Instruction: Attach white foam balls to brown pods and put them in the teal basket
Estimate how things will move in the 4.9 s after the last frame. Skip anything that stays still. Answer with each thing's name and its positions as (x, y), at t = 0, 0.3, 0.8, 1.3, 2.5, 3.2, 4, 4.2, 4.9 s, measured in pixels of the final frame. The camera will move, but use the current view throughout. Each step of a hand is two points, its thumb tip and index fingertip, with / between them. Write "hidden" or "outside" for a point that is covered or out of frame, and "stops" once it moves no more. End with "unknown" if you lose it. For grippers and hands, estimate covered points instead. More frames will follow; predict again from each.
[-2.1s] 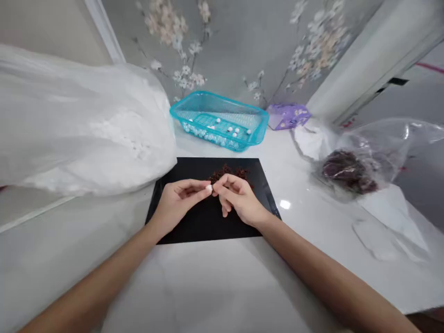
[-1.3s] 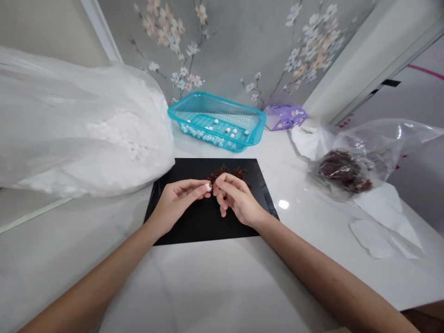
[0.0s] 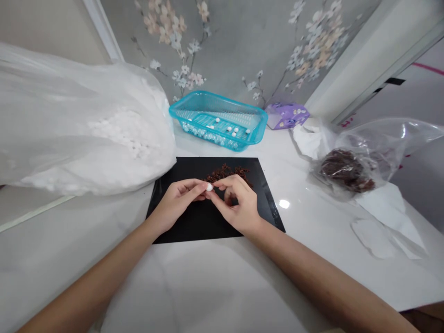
white foam ball: (210, 187) (209, 188) (207, 185) (199, 174) hidden hidden hidden hidden hidden
white foam ball: hidden hidden hidden hidden (112, 146) (180, 156) (207, 185) (206, 184) (210, 185)
small brown pod: (212, 186) (212, 187) (208, 184) (200, 173) hidden hidden hidden hidden hidden
left hand: (208, 185)/(211, 190) (208, 189)/(212, 189) (208, 189)/(209, 183) (200, 177)/(198, 166) (112, 148)/(112, 143) (181, 159)/(179, 146) (207, 184)/(207, 181) (206, 184)/(208, 181) (210, 187)/(211, 183)
right hand: (212, 194)/(214, 188) (213, 195)/(210, 189) (212, 192)/(218, 175) (218, 184)/(215, 182) (216, 186)/(212, 180) (215, 183)/(210, 184) (215, 182)/(215, 183) (217, 180)/(215, 178) (221, 182)/(217, 184)

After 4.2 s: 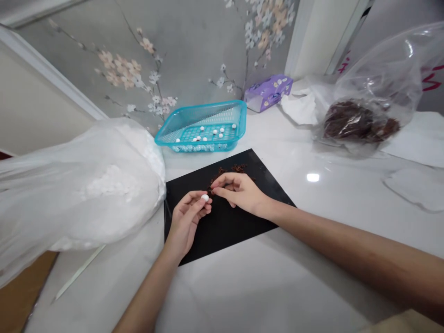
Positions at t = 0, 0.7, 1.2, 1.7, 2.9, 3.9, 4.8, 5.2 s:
left hand: (205, 199)/(206, 195) (209, 200)/(210, 195) (209, 201)/(210, 197) (207, 201)/(207, 196) (203, 197)/(207, 198) (208, 204)/(203, 199) stops
right hand: (214, 191)/(213, 189) (217, 192)/(214, 195) (218, 195)/(212, 199) (213, 203)/(209, 200) (212, 203)/(208, 191) (215, 200)/(209, 198) (217, 199)/(211, 201) (219, 200)/(210, 200)

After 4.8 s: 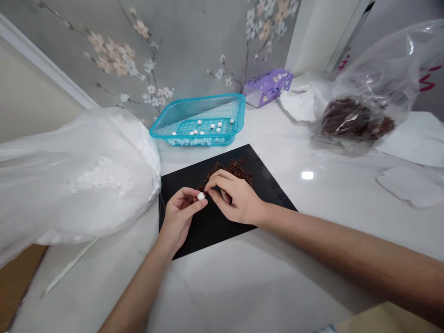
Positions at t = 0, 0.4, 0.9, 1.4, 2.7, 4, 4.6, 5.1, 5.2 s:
white foam ball: (201, 196) (200, 196) (200, 193) (202, 194) (196, 192) (193, 190) (185, 149) (179, 121) (179, 121)
left hand: (206, 201)/(198, 196) (206, 201)/(196, 185) (201, 196)/(197, 188) (201, 194)/(200, 194) (199, 195)/(191, 178) (198, 192)/(193, 186) (182, 136)/(175, 115) (121, 198)/(120, 197) (122, 195)/(122, 194)
right hand: (213, 193)/(206, 195) (214, 194)/(205, 195) (211, 195)/(208, 192) (208, 193)/(204, 193) (214, 187)/(205, 181) (211, 192)/(202, 191) (208, 196)/(204, 196) (205, 200)/(203, 201) (205, 201)/(202, 202)

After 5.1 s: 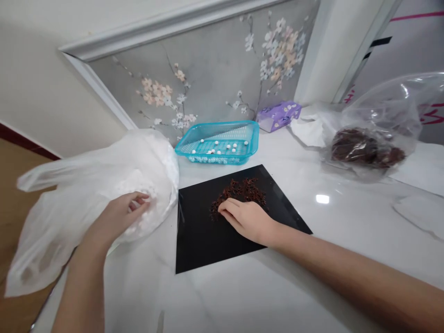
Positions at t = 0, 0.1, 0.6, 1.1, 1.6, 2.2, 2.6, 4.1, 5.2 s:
white foam ball: hidden hidden (155, 194) (200, 183) (222, 200) (221, 198) (221, 199) (222, 201) (216, 147)
left hand: (151, 203)/(148, 202) (152, 201)/(150, 200) (157, 197)/(156, 195) (199, 189)/(195, 181) (224, 205)/(222, 196) (221, 203)/(220, 196) (222, 204)/(220, 197) (220, 201)/(221, 199) (220, 145)/(215, 146)
right hand: (223, 211)/(220, 213) (223, 213)/(219, 214) (224, 210)/(217, 212) (227, 193)/(227, 195) (227, 194)/(227, 198) (227, 196)/(226, 200) (226, 196)/(226, 200) (229, 191)/(232, 198) (233, 192)/(231, 189)

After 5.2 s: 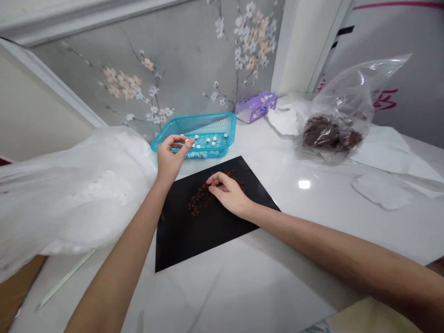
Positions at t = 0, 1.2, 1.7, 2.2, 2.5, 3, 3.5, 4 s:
white foam ball: hidden (121, 195) (105, 177) (201, 198) (204, 197) (204, 196) (202, 200) (202, 200)
small brown pod: hidden hidden hidden (204, 189) (204, 189) (204, 190) (203, 196) (203, 198)
left hand: (193, 140)/(189, 142) (124, 199)/(123, 195) (112, 179)/(101, 173) (202, 200)/(200, 196) (204, 198)/(204, 194) (202, 196)/(203, 192) (202, 199)/(199, 199) (201, 199)/(198, 200)
right hand: (211, 187)/(208, 185) (206, 203)/(204, 202) (209, 196)/(207, 193) (206, 190)/(207, 190) (208, 188)/(207, 190) (209, 190)/(207, 192) (207, 197)/(204, 199) (208, 198)/(204, 199)

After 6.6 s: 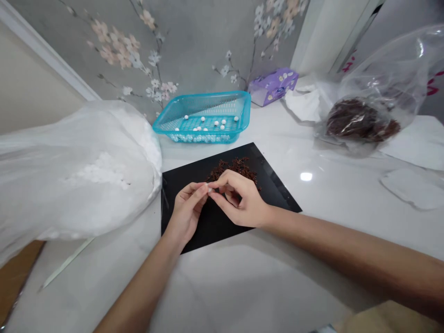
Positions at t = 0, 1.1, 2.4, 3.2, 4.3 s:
white foam ball: (209, 189) (213, 190) (207, 183) (190, 150) hidden
left hand: (207, 187)/(204, 187) (211, 187)/(209, 192) (204, 181)/(207, 174) (193, 154)/(190, 140) (109, 189)/(107, 183)
right hand: (215, 196)/(211, 192) (215, 195)/(218, 194) (212, 190)/(216, 172) (214, 185)/(211, 176) (209, 199)/(209, 200)

